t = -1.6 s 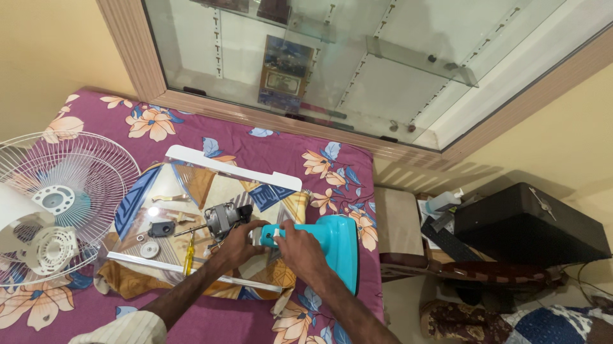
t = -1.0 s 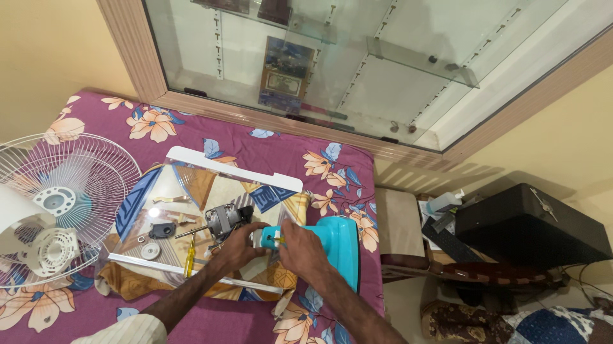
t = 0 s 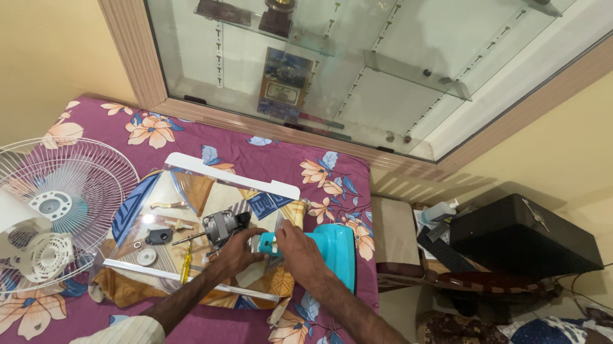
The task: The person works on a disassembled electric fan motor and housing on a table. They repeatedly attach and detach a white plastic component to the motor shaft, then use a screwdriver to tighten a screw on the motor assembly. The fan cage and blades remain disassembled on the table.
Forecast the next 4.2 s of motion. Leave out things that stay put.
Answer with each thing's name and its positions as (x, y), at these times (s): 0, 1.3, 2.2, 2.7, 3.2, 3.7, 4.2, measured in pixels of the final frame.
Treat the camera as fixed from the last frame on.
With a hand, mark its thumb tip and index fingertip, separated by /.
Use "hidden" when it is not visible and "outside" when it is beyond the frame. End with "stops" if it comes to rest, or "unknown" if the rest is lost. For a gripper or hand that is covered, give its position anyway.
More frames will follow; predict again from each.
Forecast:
turquoise fan base with neck: (328, 252) (328, 252) (324, 248) (321, 249) (323, 248) (317, 240) (321, 241)
small yellow-handled screwdriver: (275, 246) hidden (292, 249) (302, 244) (296, 236) (275, 219) (292, 213)
left hand: (265, 260)/(263, 233) (266, 259)/(265, 231) (267, 263)/(263, 240) (265, 263)/(262, 236) (255, 263)/(251, 224) (220, 266)/(220, 242) (207, 269)/(206, 250)
right hand: (285, 249)/(280, 236) (273, 249)/(280, 249) (290, 252)/(294, 248) (299, 258)/(309, 245) (287, 256)/(296, 230) (269, 237)/(278, 209) (282, 228)/(288, 205)

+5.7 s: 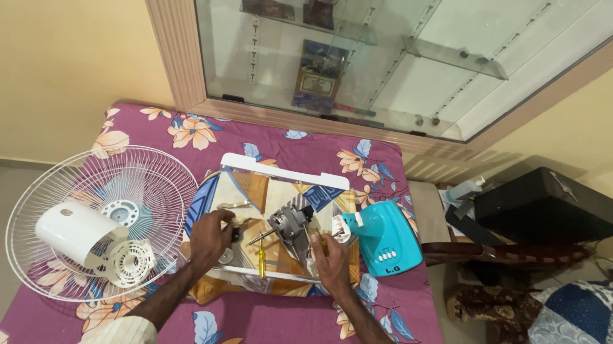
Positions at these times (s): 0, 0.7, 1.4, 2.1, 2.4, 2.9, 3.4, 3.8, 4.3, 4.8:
small yellow-handled screwdriver: (313, 237) (307, 241) (305, 234) (328, 230) (350, 222) (341, 219) (335, 219) (341, 222) hidden hidden
left hand: (232, 224)/(232, 215) (222, 215)/(225, 205) (235, 205)/(235, 201) (298, 253)/(300, 243) (292, 244)/(295, 239) (264, 232)/(270, 235) (258, 217)/(259, 222) (273, 211)/(260, 227) (279, 241)/(252, 234) (277, 248)/(253, 217)
right hand: (314, 238)/(314, 246) (297, 239)/(301, 247) (296, 233)/(296, 242) (315, 232)/(313, 231) (338, 218)/(337, 223) (325, 221)/(327, 218) (322, 218)/(324, 212) (325, 249)/(329, 214) (329, 249)/(322, 218) (336, 242)/(339, 209)

